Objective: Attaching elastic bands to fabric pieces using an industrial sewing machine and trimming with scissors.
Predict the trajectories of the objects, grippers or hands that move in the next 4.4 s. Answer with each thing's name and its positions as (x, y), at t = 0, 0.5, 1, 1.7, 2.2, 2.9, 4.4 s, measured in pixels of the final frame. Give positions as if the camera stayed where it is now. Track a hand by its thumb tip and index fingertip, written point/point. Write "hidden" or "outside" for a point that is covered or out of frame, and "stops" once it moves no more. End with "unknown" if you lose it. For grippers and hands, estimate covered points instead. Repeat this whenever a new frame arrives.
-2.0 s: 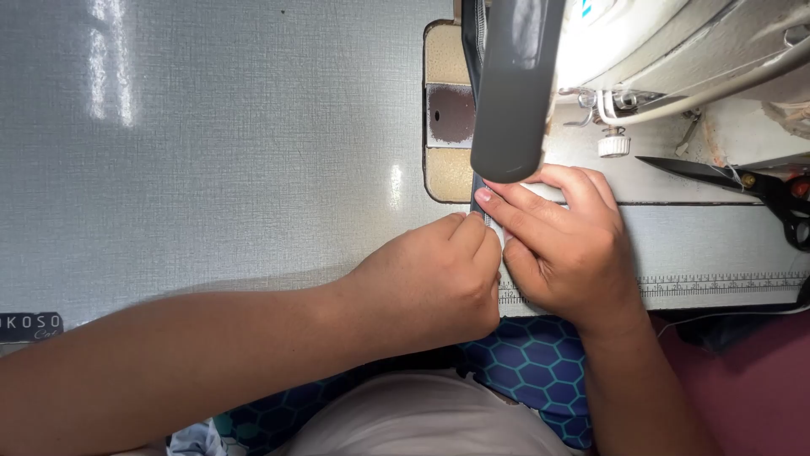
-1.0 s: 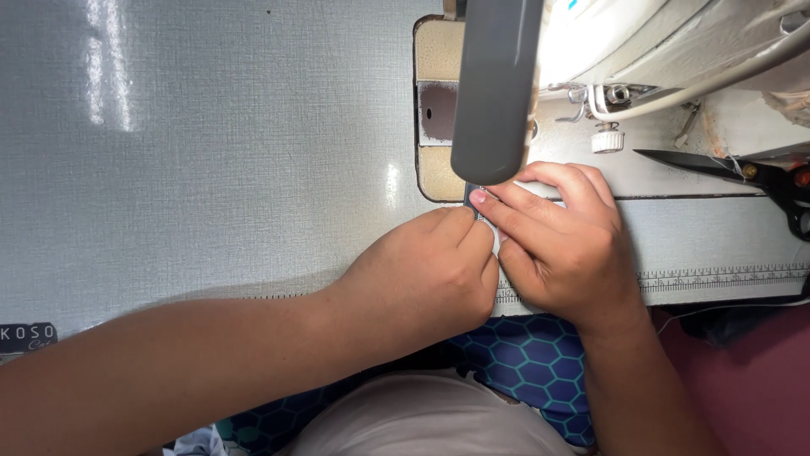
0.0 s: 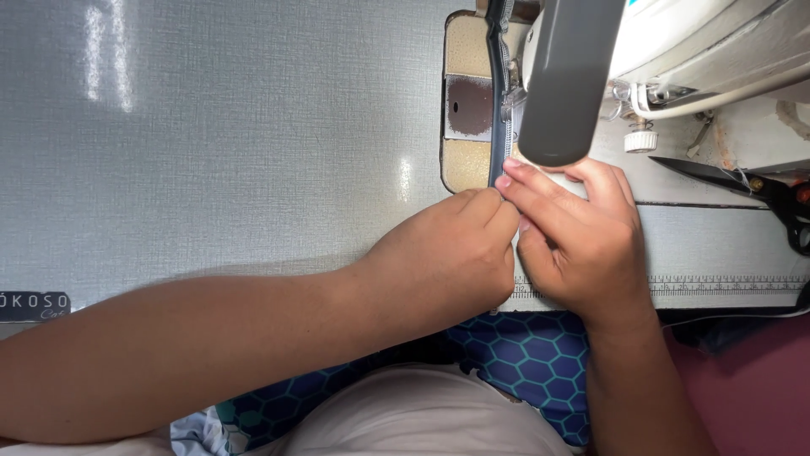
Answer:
dark fabric elastic band strip with white stitched edge: (497, 152) (501, 152) (497, 154) (497, 157) (498, 170) (494, 200) (497, 262)
left hand: (478, 230)/(481, 258) (472, 232)/(465, 276) (487, 242)/(477, 278) (482, 249)/(468, 288) (492, 244)/(475, 276) (491, 235)/(470, 199) (487, 202)/(481, 179)
right hand: (535, 206)/(500, 182) (542, 206)/(502, 181) (535, 208)/(499, 188) (536, 207)/(499, 191) (525, 208)/(506, 205) (532, 205)/(503, 195) (502, 211)/(509, 149)

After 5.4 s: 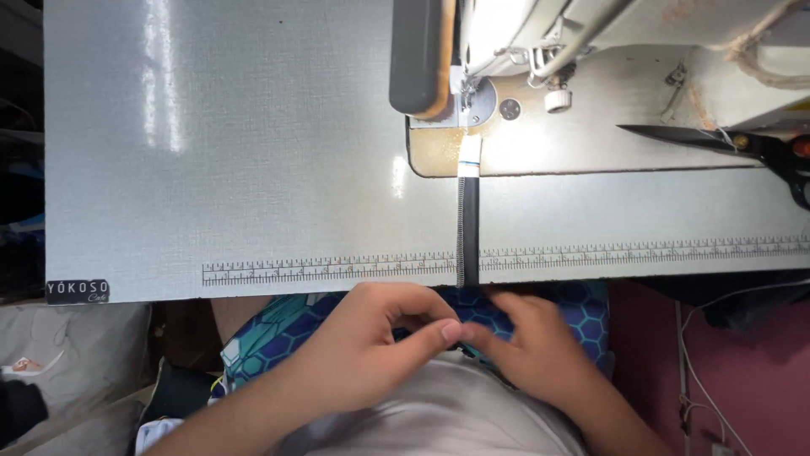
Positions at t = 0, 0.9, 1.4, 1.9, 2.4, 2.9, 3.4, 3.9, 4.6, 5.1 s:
dark fabric elastic band strip with white stitched edge: (468, 222) (464, 228) (467, 210) (466, 204) (469, 208) (468, 208) (468, 206) (469, 202) (474, 174) (472, 178)
left hand: (464, 326)/(463, 341) (452, 202)/(443, 167) (456, 152)/(451, 121) (462, 150)/(454, 117) (463, 151)/(448, 113) (464, 150)/(452, 110) (462, 143)/(451, 116) (459, 176)/(446, 171) (467, 287)/(486, 259) (475, 292)/(480, 266)
right hand: (459, 329)/(467, 292) (528, 208)/(528, 215) (476, 158)/(476, 123) (477, 152)/(482, 109) (475, 150)/(480, 114) (470, 152)/(479, 114) (474, 152)/(482, 113) (513, 147)/(476, 151) (487, 221)/(469, 206) (492, 220)/(470, 214)

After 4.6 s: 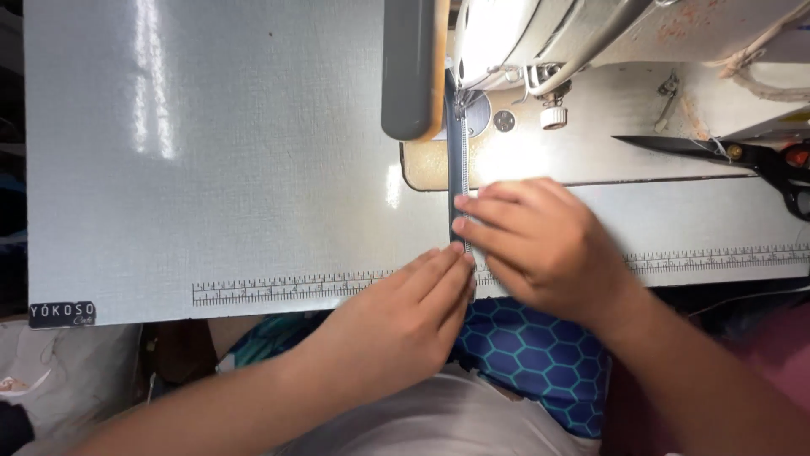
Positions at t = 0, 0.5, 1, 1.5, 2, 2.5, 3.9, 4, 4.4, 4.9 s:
left hand: (454, 305)/(473, 276) (461, 310)/(466, 283) (451, 297)/(464, 261) (465, 263)/(456, 234) (471, 275)/(463, 262) (475, 286)/(460, 272) (477, 288)/(465, 265) (476, 285)/(464, 262) stops
right hand: (473, 238)/(454, 223) (479, 237)/(456, 230) (490, 227)/(453, 211) (459, 194)/(464, 168) (460, 207)/(456, 179) (457, 209)/(451, 180) (505, 187)/(454, 188) (508, 185)/(452, 184) (513, 186)/(454, 178) (496, 193)/(455, 188)

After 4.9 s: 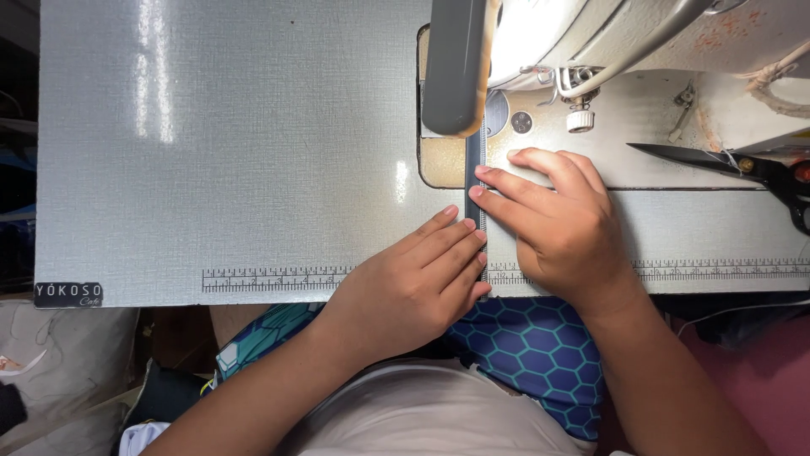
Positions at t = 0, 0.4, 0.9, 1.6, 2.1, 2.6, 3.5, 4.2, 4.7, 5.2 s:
dark fabric elastic band strip with white stitched edge: (476, 203) (475, 201) (476, 198) (475, 200) (473, 196) (474, 194) (473, 191) (478, 187) (476, 186) (475, 198)
left hand: (491, 283)/(483, 258) (492, 282)/(483, 257) (492, 282)/(481, 257) (493, 281)/(481, 257) (490, 279)/(479, 259) (496, 284)/(481, 247) (503, 299)/(482, 235) (496, 287)/(479, 239) (498, 290)/(482, 239) (492, 280)/(482, 249)
right hand: (517, 196)/(475, 189) (519, 197)/(476, 188) (525, 191)/(477, 173) (520, 191)/(475, 185) (526, 190)/(476, 171) (524, 191)/(477, 183) (527, 203)/(482, 135) (528, 201)/(486, 143) (526, 200)/(485, 134) (526, 201)/(474, 174)

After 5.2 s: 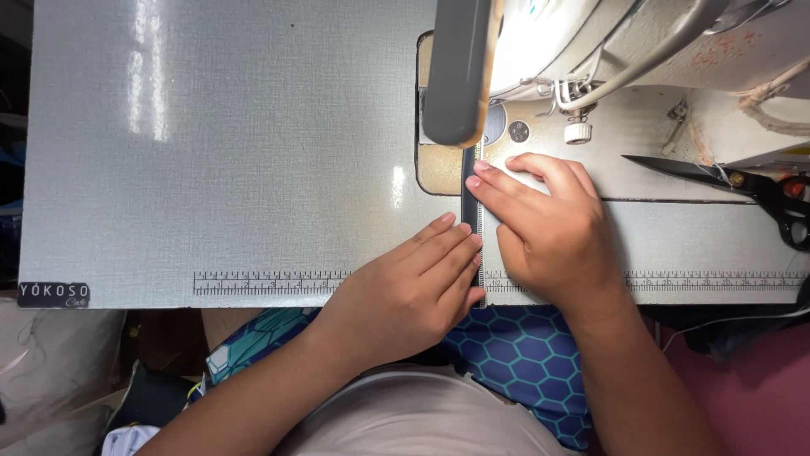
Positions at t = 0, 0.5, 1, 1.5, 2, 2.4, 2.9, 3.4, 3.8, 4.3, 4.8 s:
right hand: (522, 210)/(471, 181) (523, 206)/(469, 179) (522, 208)/(469, 177) (522, 208)/(468, 177) (523, 207)/(470, 175) (522, 212)/(472, 168) (524, 211)/(472, 169) (522, 211)/(472, 169) (522, 212)/(473, 168) stops

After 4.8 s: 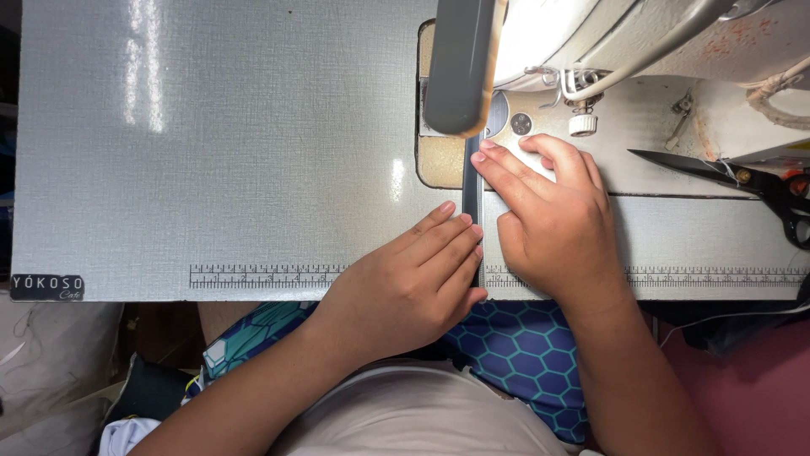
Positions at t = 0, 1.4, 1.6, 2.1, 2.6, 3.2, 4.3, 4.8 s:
left hand: (490, 287)/(477, 252) (496, 293)/(481, 233) (497, 291)/(479, 238) (495, 281)/(471, 246) (493, 279)/(463, 262) (491, 284)/(473, 227) (490, 286)/(477, 241) (488, 288)/(476, 235)
right hand: (523, 209)/(479, 156) (524, 201)/(475, 166) (526, 202)/(474, 168) (519, 195)/(473, 180) (510, 193)/(472, 187) (518, 209)/(478, 154) (496, 192)/(481, 159) (490, 192)/(486, 144)

